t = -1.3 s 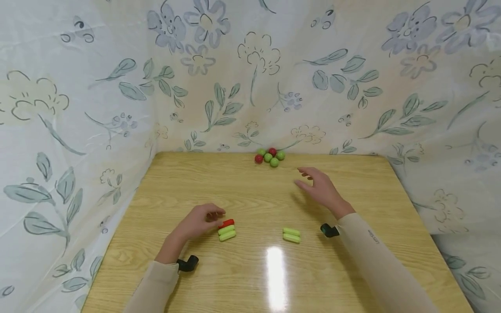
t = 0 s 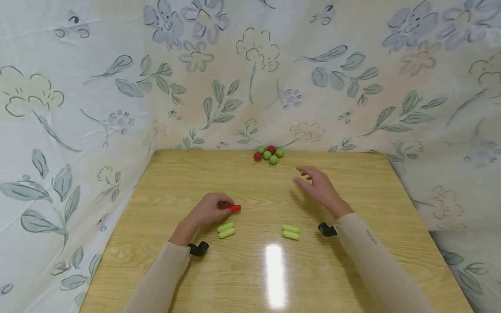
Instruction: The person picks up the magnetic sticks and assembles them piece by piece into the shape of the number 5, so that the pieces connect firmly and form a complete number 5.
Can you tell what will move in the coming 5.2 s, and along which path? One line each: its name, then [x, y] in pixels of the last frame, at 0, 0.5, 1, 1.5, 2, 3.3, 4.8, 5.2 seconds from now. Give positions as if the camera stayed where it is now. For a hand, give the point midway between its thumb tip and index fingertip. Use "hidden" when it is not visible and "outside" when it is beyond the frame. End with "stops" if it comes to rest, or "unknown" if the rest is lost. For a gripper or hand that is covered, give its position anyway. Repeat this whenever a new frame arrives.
red magnetic stick: [234, 208] [245, 193] [253, 184] [257, 184] stops
left hand: [234, 210] [245, 194] [253, 185] [257, 183] stops
right hand: [298, 174] [295, 174] [292, 175] [289, 173] [283, 167] [278, 163] stops

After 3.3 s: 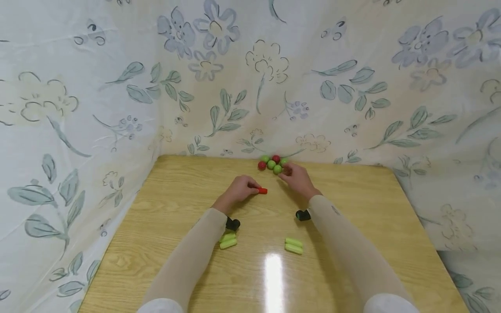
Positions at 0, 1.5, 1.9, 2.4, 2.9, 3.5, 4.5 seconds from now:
green magnetic ball: [278, 169] [277, 169] [278, 171] [279, 171] [278, 175] [278, 182] [274, 187]
right hand: [282, 172] [280, 170] [280, 171] [282, 172] [281, 175] [280, 182] [277, 187]

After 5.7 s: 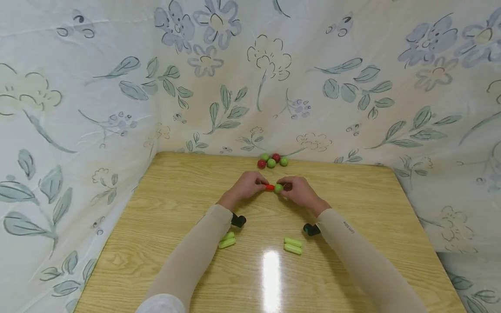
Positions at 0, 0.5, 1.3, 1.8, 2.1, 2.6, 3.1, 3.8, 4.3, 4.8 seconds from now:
left hand: [269, 186] [269, 186] [259, 171] [261, 164] [261, 164] [264, 163] [263, 164] [263, 164] [261, 166] [261, 171]

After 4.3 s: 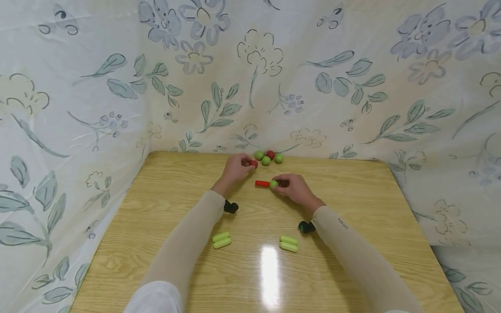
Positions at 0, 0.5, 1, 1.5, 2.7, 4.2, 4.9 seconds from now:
red magnetic ball: [254, 164] [254, 169] [252, 172] [253, 174] [253, 182] stops
left hand: [256, 164] [256, 170] [254, 173] [254, 175] [253, 182] [254, 183] [245, 180]

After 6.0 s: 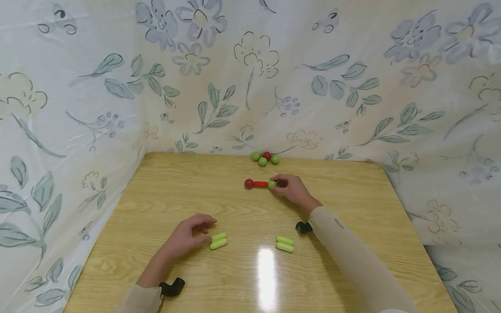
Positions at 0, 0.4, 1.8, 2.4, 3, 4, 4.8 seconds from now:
light green magnetic stick: [218, 237] [218, 237] [221, 240] [226, 230] [229, 218] [238, 204] [246, 197]
left hand: [214, 231] [218, 239] [223, 242] [227, 234] [231, 221] [240, 207] [247, 200]

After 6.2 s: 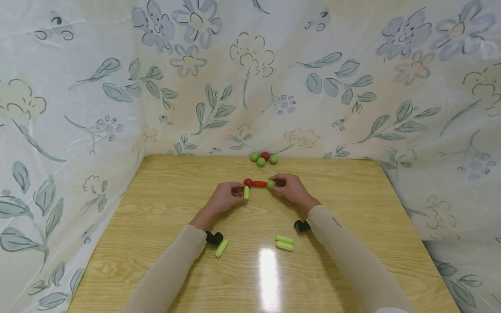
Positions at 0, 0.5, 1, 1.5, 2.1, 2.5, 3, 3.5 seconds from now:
left hand: [248, 195] [248, 194] [247, 195] [245, 184] [252, 181] stops

